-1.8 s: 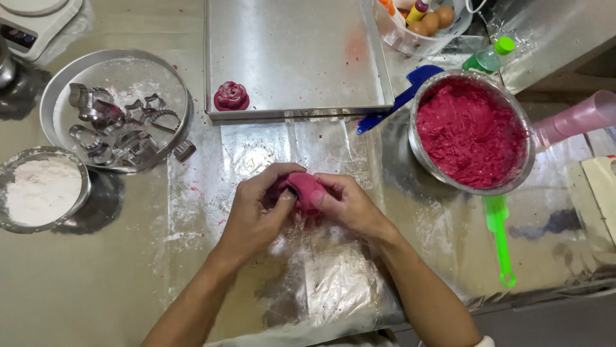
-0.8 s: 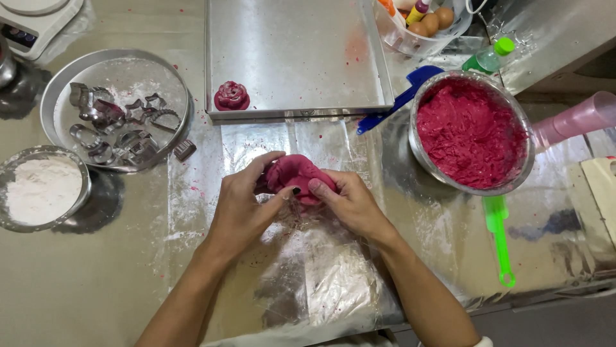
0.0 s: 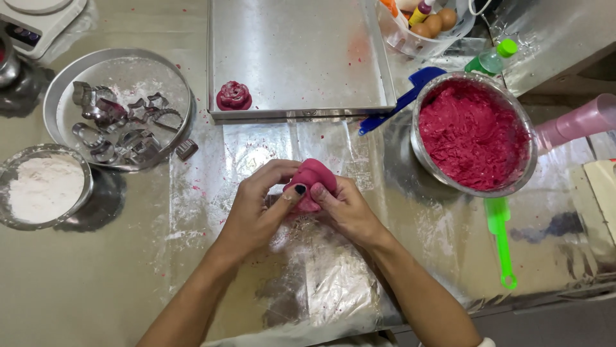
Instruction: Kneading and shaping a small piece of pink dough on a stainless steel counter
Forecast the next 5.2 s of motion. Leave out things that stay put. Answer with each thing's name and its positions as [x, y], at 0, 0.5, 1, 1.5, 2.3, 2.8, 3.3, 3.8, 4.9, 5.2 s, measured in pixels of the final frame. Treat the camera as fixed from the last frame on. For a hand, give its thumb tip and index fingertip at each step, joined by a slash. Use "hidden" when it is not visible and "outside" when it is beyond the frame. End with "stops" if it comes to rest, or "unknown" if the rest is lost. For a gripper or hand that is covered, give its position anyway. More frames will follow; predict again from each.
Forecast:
small piece of pink dough: [311, 184] [302, 183] [292, 176] [300, 174] [305, 185] [303, 177] [300, 172] [298, 168] [306, 181] [302, 185]
left hand: [302, 189]/[306, 174] [302, 200]/[298, 170] [283, 171]/[265, 130] [297, 204]/[287, 141] [296, 194]/[298, 194] [303, 191]/[306, 180] [280, 197]/[287, 168] [296, 193]/[290, 158] [306, 189]/[311, 158] [293, 184]/[302, 164]
right hand: [305, 180]/[303, 199] [297, 214]/[292, 192] [300, 200]/[320, 166] [303, 195]/[312, 156] [311, 184]/[316, 173] [299, 194]/[308, 160] [307, 180]/[310, 164] [331, 169]/[321, 155] [302, 191]/[304, 189] [300, 214]/[302, 199]

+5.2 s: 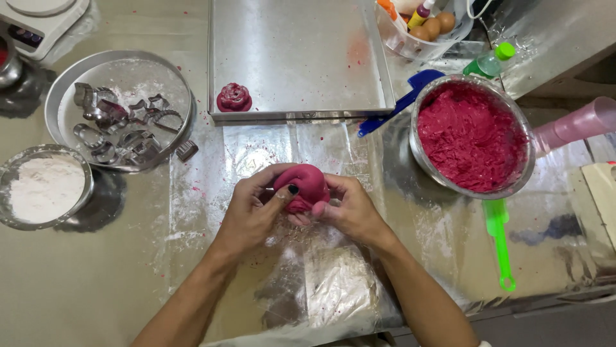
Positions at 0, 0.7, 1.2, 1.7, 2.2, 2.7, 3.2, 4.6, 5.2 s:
small piece of pink dough: [302, 186] [304, 186] [301, 178] [301, 187] [307, 178] [313, 178] [311, 187] [308, 196] [305, 196]
left hand: [293, 185]/[303, 165] [306, 203]/[306, 156] [299, 188]/[304, 162] [300, 194]/[306, 189] [278, 187]/[300, 164] [312, 202]/[302, 179] [304, 200]/[307, 190] [299, 200]/[312, 170] [306, 199]/[304, 180]
right hand: [300, 215]/[302, 199] [315, 194]/[295, 181] [305, 190]/[303, 167] [304, 212]/[303, 172] [325, 180]/[310, 161] [318, 172]/[308, 168] [319, 175]/[313, 168] [305, 202]/[321, 172] [310, 206]/[327, 169]

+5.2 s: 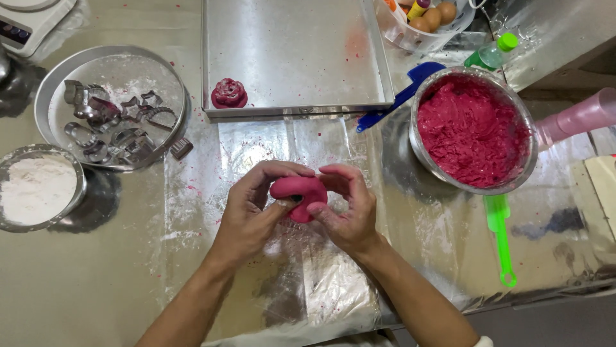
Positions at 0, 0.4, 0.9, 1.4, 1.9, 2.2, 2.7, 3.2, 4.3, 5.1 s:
small piece of pink dough: [301, 195] [303, 182] [304, 180] [304, 197] [256, 167] [101, 157] [66, 174] [60, 193] [26, 193] [32, 181]
left hand: [303, 199]/[301, 179] [302, 201]/[304, 164] [296, 185]/[298, 181] [303, 205]/[320, 168] [270, 184]/[269, 145] [111, 164]/[81, 137] [64, 192]/[47, 165] [51, 206]/[58, 174] [32, 188]/[4, 186] [44, 187]/[21, 187]
right hand: [307, 206]/[324, 167] [299, 202]/[302, 198] [285, 198]/[289, 195] [305, 168]/[301, 212] [341, 196]/[287, 174] [314, 205]/[303, 186] [285, 226]/[276, 216] [280, 225]/[272, 216] stops

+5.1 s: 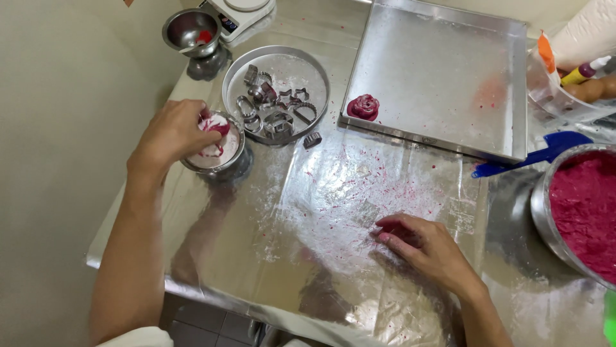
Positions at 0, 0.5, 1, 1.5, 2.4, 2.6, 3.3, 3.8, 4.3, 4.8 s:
small piece of pink dough: [213, 131] [210, 125] [205, 118] [202, 113] [418, 186] [441, 220] [447, 232] [396, 218] [431, 218] [437, 236]
left hand: [218, 138]/[205, 133] [211, 118]/[212, 133] [220, 127]/[205, 126] [214, 124]/[207, 125] [422, 203]/[433, 162] [433, 234]/[452, 206] [414, 192]/[430, 203] [405, 179]/[406, 203] [442, 216]/[443, 207] [402, 184]/[425, 201]
right hand: [382, 239]/[376, 226] [385, 239]/[378, 226] [385, 238]/[379, 226] [386, 239]/[379, 225] [461, 187]/[407, 187] [468, 190]/[423, 189] [471, 200]/[446, 208] [477, 217]/[442, 183] [458, 200]/[409, 194] [451, 201]/[433, 225]

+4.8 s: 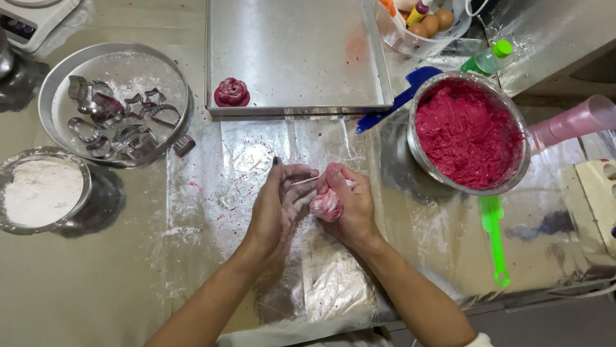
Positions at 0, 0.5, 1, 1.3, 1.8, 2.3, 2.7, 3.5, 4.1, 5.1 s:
small piece of pink dough: [328, 200] [285, 199] [324, 197] [336, 211] [313, 191] [304, 194] [307, 175] [308, 173] [311, 181] [319, 173]
left hand: [276, 161]/[311, 169] [277, 162]/[293, 189] [319, 192]/[325, 178] [276, 163]/[302, 168] [302, 171]/[316, 194] [287, 162]/[299, 202] [303, 174]/[304, 169] [309, 192]/[299, 149] [304, 180]/[302, 174] [299, 189]/[304, 147]
right hand: [330, 161]/[322, 190] [350, 169]/[317, 154] [334, 158]/[308, 173] [344, 160]/[335, 203] [352, 194]/[318, 171] [293, 203]/[303, 212] [314, 182]/[318, 154] [316, 196]/[308, 171] [309, 169]/[309, 196] [322, 167]/[309, 185]

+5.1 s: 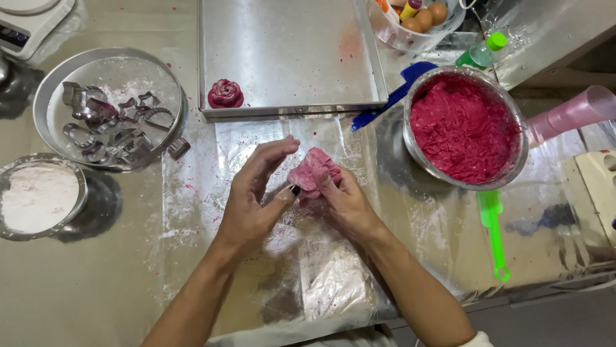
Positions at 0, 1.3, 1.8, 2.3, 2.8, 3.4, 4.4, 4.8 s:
small piece of pink dough: [314, 173] [307, 170] [300, 176] [302, 172] [307, 175] [300, 174] [295, 180] [307, 190]
left hand: [293, 190]/[297, 148] [307, 193]/[304, 182] [291, 178]/[291, 153] [291, 178]/[306, 157] [306, 197]/[297, 167] [299, 186]/[298, 168] [297, 189]/[297, 160] [291, 189]/[298, 146]
right hand: [316, 168]/[304, 186] [308, 182]/[313, 152] [320, 179]/[299, 171] [320, 166]/[293, 182] [317, 173]/[308, 184] [311, 175]/[309, 165] [294, 191]/[293, 192] [297, 176]/[307, 207]

